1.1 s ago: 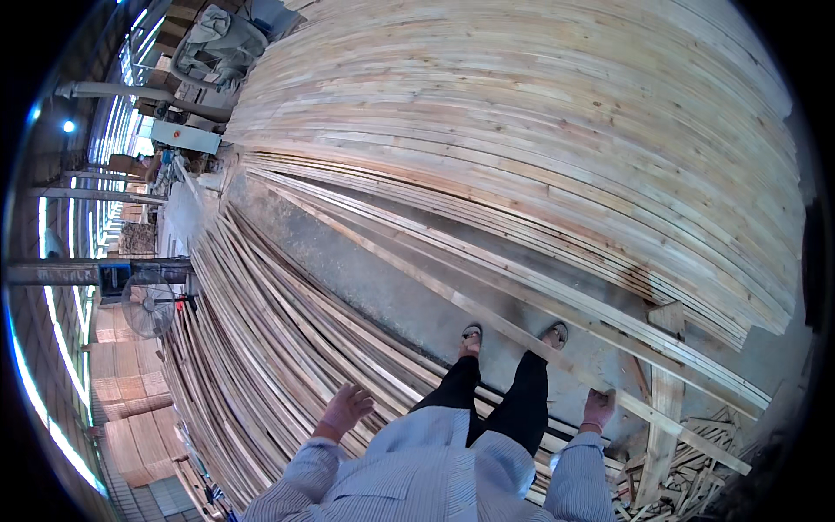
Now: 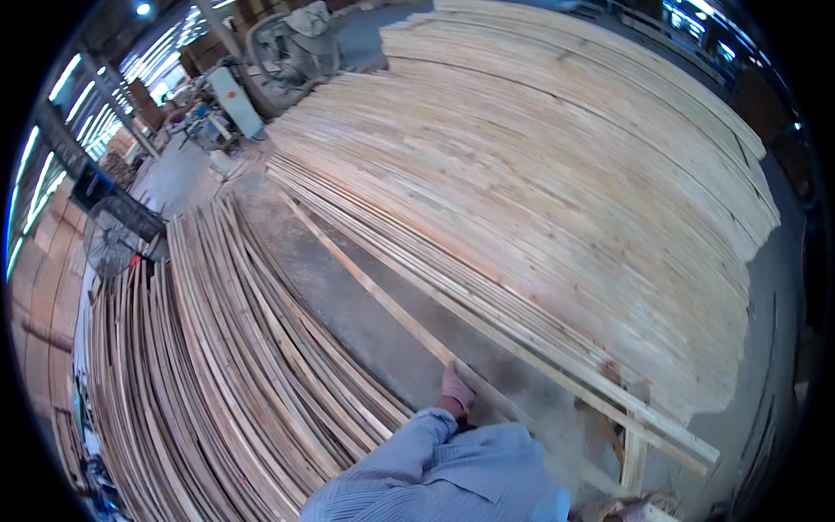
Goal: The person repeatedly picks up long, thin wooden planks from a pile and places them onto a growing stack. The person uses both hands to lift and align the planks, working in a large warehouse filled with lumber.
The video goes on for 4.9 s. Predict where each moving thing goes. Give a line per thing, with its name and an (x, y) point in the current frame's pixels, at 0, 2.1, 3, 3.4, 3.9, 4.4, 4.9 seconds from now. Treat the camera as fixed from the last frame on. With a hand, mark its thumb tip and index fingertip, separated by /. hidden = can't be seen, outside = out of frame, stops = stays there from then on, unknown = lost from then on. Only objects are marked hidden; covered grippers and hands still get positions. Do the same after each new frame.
long thin wooden plank: (424, 339) (529, 378) (415, 323) (394, 313) (378, 305) (345, 269) (346, 256)
left hand: (455, 361)/(472, 365) (449, 344)/(460, 338) (417, 318)/(434, 318) (434, 341)/(460, 341) (444, 348)/(456, 350) (360, 272)/(373, 273) (486, 379)/(495, 388)
right hand: (641, 492)/(641, 495) (657, 479)/(654, 485) (653, 485)/(653, 486) (636, 485)/(635, 492) (669, 491)/(666, 496) (609, 448)/(618, 448) (522, 367)/(516, 372)

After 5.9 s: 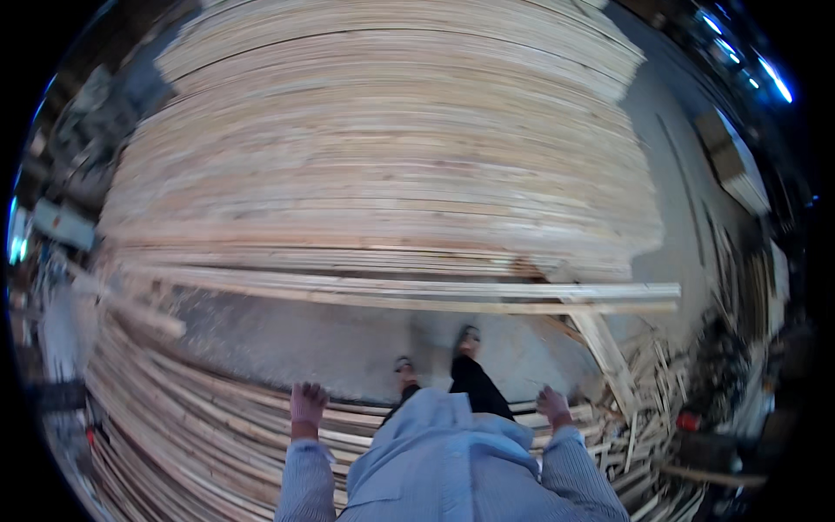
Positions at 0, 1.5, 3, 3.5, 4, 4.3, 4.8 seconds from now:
long thin wooden plank: (417, 304) (396, 314) (213, 382) (208, 352) (194, 371) (167, 379) (177, 357)
left hand: (297, 381)/(304, 387) (353, 401)/(360, 405) (308, 358)/(313, 356) (354, 352)/(362, 351) (289, 349)/(303, 344) (243, 346)/(256, 341) (245, 339)/(258, 333)
right hand: (542, 391)/(540, 395) (541, 346)/(541, 346) (558, 378)/(556, 373) (448, 387)/(456, 373) (547, 386)/(553, 371) (576, 407)/(586, 396) (465, 391)/(482, 382)

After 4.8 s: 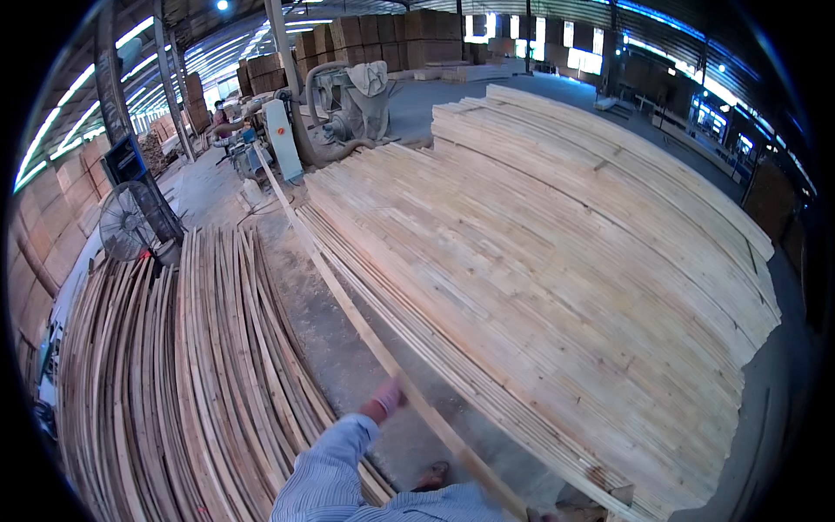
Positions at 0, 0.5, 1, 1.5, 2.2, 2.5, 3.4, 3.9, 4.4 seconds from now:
long thin wooden plank: (372, 341) (390, 340) (345, 298) (350, 245) (350, 245) hidden hidden hidden hidden
long thin wooden plank: (488, 419) (488, 419) (488, 419) (488, 419) (480, 434) (484, 442) (441, 407) (442, 410) (488, 463)
left hand: (402, 374)/(412, 379) (440, 422)/(445, 430) (365, 345)/(376, 349) (375, 433)/(383, 446) (394, 492)/(394, 500) (407, 483)/(405, 490) (489, 439)/(485, 453) (475, 441)/(482, 443) (460, 432)/(476, 431)
right hand: (531, 517)/(541, 521) (492, 472)/(505, 463) outside outside (564, 484)/(558, 484) (560, 490)/(561, 486) outside/(579, 514) outside/(560, 521) outside

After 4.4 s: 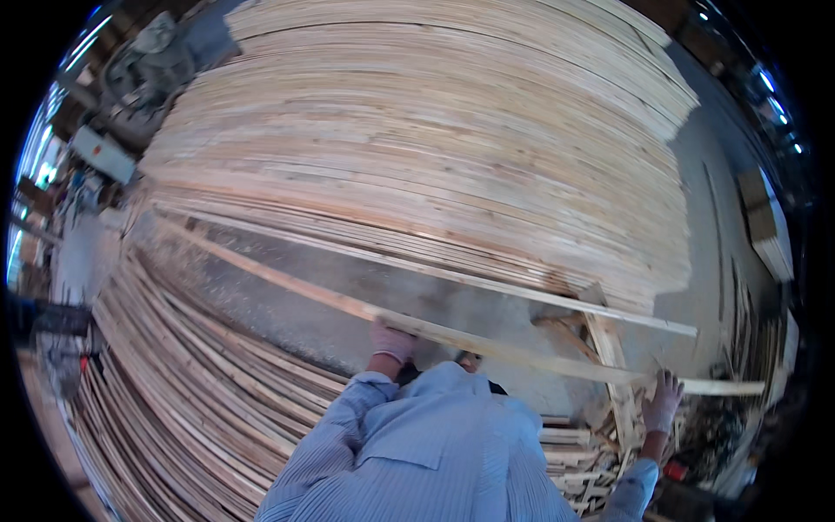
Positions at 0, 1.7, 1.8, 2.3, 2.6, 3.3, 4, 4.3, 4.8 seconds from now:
long thin wooden plank: (424, 329) (238, 306) (228, 302) (211, 291) (209, 284) (218, 266) (214, 179) (214, 179) hidden
long thin wooden plank: (424, 270) (424, 270) (424, 270) (424, 270) (424, 270) (424, 270) (424, 270) (424, 270) (467, 262)
left hand: (375, 313)/(391, 303) (388, 334)/(401, 334) (350, 319)/(363, 318) (275, 281)/(288, 280) (312, 295)/(330, 296) (286, 287)/(299, 287) (331, 364)/(341, 370) (334, 383)/(348, 384) (348, 374)/(362, 377)
right hand: (647, 399)/(663, 372) (469, 381)/(473, 363) (503, 379)/(511, 358) (525, 383)/(535, 372) (408, 348)/(428, 338) (496, 364)/(502, 361) (534, 323)/(534, 328) (537, 307)/(533, 312) (534, 306)/(531, 307)

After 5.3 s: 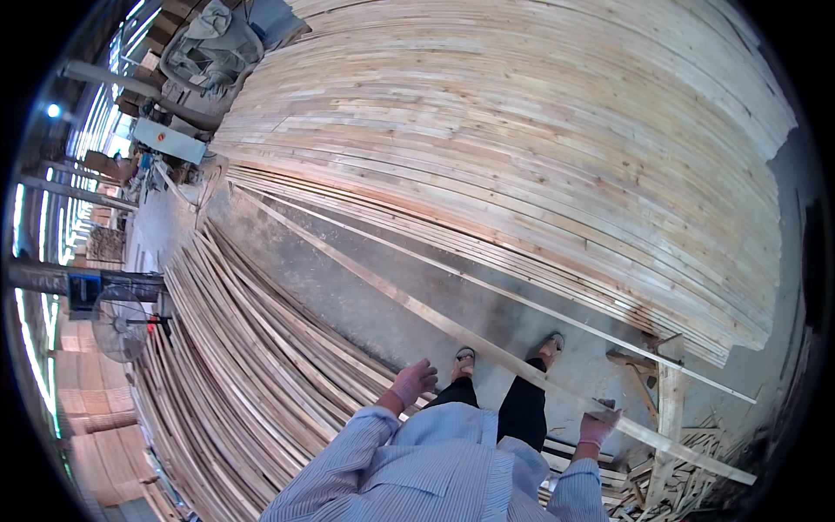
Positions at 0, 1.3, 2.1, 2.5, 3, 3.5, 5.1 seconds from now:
long thin wooden plank: (450, 326) (318, 348) (281, 317) (278, 317) (256, 311) (274, 289) (252, 217)
left hand: (424, 366)/(433, 365) (419, 345)/(427, 348) (326, 319)/(335, 316) (420, 377)/(434, 382) (355, 331)/(373, 328) (316, 299)/(335, 295) (394, 415)/(401, 418)
right hand: (620, 409)/(613, 401) (636, 490)/(660, 483) (573, 452)/(583, 438) (485, 438)/(500, 422) (586, 477)/(603, 462) (500, 433)/(520, 418) (597, 358)/(618, 341)

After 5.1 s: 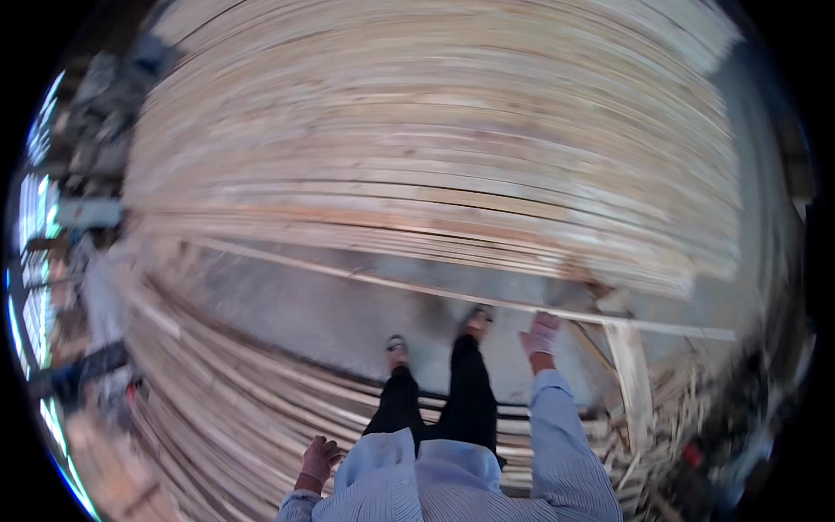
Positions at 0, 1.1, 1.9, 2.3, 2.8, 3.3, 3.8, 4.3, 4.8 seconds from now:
long thin wooden plank: (450, 295) (365, 327) (229, 386) (212, 388) (191, 367) (200, 379) (180, 397) (170, 374) (186, 360)
left hand: (321, 439)/(329, 440) (354, 416)/(355, 415) (309, 372)/(330, 374) (285, 385)/(303, 385) (217, 361)/(229, 353) (269, 394)/(277, 390) (245, 404)/(259, 400) (183, 353)/(192, 340) (258, 390)/(284, 380)
right hand: (520, 333)/(541, 310) (525, 366)/(528, 362) (578, 469)/(586, 465) (556, 442)/(564, 428) (456, 453)/(463, 434) (355, 443)/(373, 428) (548, 468)/(560, 459) (482, 494)/(509, 479) (321, 431)/(347, 423)

